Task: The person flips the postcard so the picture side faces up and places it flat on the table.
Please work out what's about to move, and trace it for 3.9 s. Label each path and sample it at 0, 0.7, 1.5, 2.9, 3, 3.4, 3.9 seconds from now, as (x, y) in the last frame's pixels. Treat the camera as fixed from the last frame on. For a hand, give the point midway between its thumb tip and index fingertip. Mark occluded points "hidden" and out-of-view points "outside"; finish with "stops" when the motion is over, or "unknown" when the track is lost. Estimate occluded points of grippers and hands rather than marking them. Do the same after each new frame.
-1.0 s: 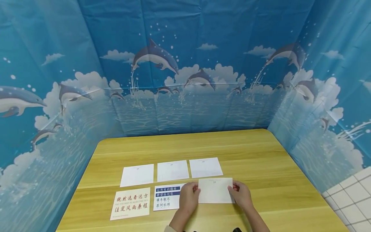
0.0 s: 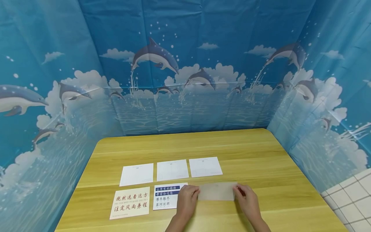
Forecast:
green postcard with white calligraphy: (217, 191) (218, 194) (220, 203) (217, 201) (217, 200) (214, 195) (213, 193)
left hand: (205, 189) (206, 195) (208, 205) (207, 204) (206, 202) (205, 197) (204, 196)
right hand: (240, 188) (241, 191) (244, 203) (239, 203) (238, 202) (235, 199) (234, 195)

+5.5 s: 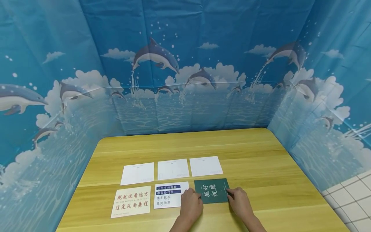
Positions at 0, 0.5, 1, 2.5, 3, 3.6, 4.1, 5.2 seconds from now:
left hand: (205, 197) (205, 196) (196, 171) (198, 168) (197, 168) (198, 163) (199, 163) (200, 167)
right hand: (234, 193) (234, 194) (236, 177) (227, 165) (227, 165) (228, 164) (227, 162) (231, 168)

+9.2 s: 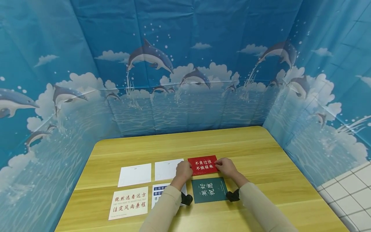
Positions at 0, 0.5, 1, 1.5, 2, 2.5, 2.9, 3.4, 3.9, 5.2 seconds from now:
left hand: (197, 169) (197, 170) (195, 169) (170, 164) (159, 167) (158, 172) (159, 171) (160, 170) (161, 165) (160, 166)
right hand: (220, 164) (221, 164) (220, 165) (206, 159) (192, 162) (189, 165) stops

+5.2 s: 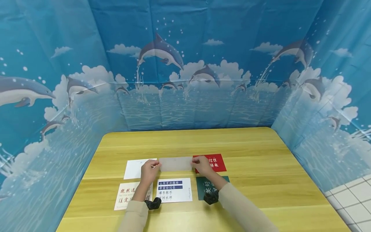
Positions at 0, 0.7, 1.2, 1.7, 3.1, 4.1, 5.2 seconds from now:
left hand: (166, 163) (166, 171) (167, 172) (167, 168) (169, 168) (167, 165) (126, 169)
right hand: (196, 162) (196, 170) (196, 170) (196, 166) (193, 167) (192, 166) (166, 167)

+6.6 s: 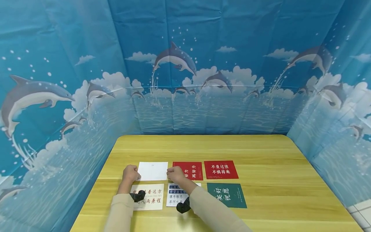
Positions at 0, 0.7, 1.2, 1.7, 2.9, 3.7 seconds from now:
white postcard with small red print: (152, 171) (152, 169) (150, 170) (148, 174) (149, 179) (153, 173)
left hand: (144, 175) (143, 166) (141, 168) (138, 174) (140, 180) (143, 173)

